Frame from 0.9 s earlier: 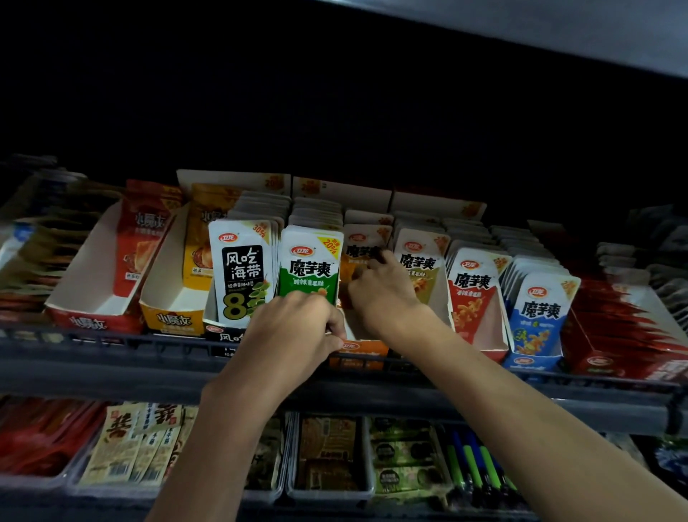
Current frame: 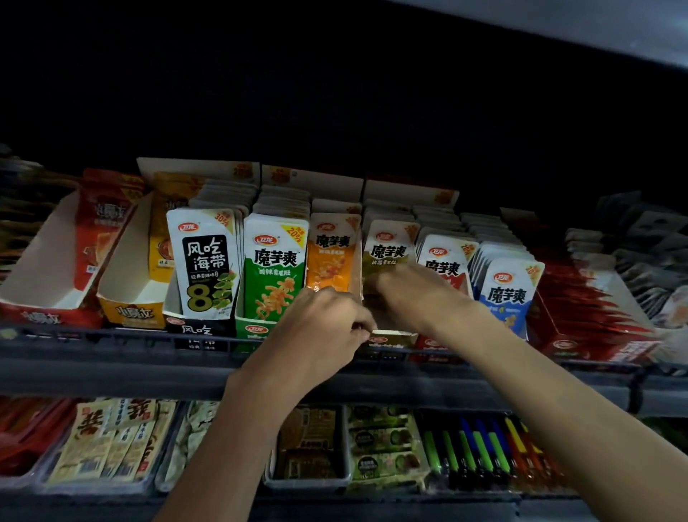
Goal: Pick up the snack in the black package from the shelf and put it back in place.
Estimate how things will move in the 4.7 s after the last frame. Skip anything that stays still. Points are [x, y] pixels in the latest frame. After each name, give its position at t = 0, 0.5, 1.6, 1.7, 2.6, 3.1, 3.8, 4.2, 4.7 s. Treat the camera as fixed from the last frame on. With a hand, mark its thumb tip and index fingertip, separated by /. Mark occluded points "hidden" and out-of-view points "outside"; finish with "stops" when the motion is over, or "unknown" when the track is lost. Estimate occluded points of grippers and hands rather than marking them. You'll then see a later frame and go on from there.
left hand: [373, 322]/[382, 320] [380, 328]/[384, 318] [373, 319]/[384, 321] [379, 320]/[385, 318] [429, 334]/[439, 311] [437, 331]/[439, 324] [438, 330]/[438, 327] [439, 330]/[434, 327] [482, 358]/[487, 335]
right hand: [371, 304]/[370, 291] [403, 267]/[386, 223] [390, 243]/[381, 237] [400, 247]/[384, 224] [463, 298]/[453, 269] [437, 300]/[421, 218] [441, 276]/[442, 222] [452, 286]/[463, 217] [504, 330]/[529, 241]

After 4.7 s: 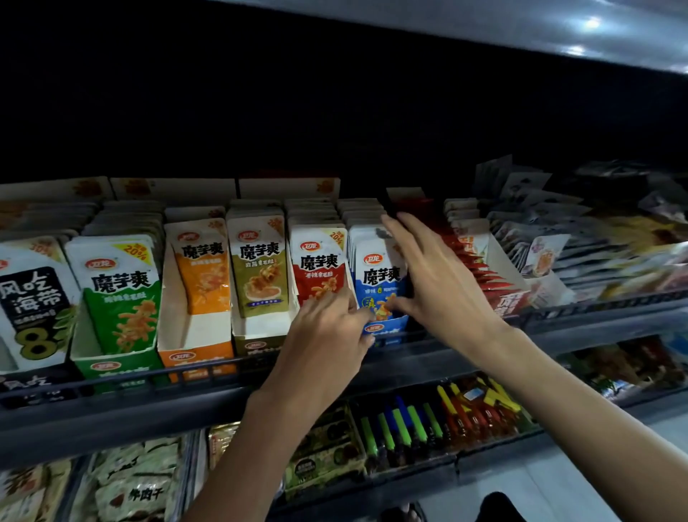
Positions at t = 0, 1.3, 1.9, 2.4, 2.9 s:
left hand: [367, 341]/[369, 318] [375, 328]/[379, 311] [380, 329]/[382, 313] [368, 323]/[376, 309] [366, 325]/[374, 309]
right hand: [388, 309]/[390, 218] [377, 316]/[363, 224] [372, 299]/[361, 213] [347, 257]/[370, 217] [345, 260]/[371, 217]

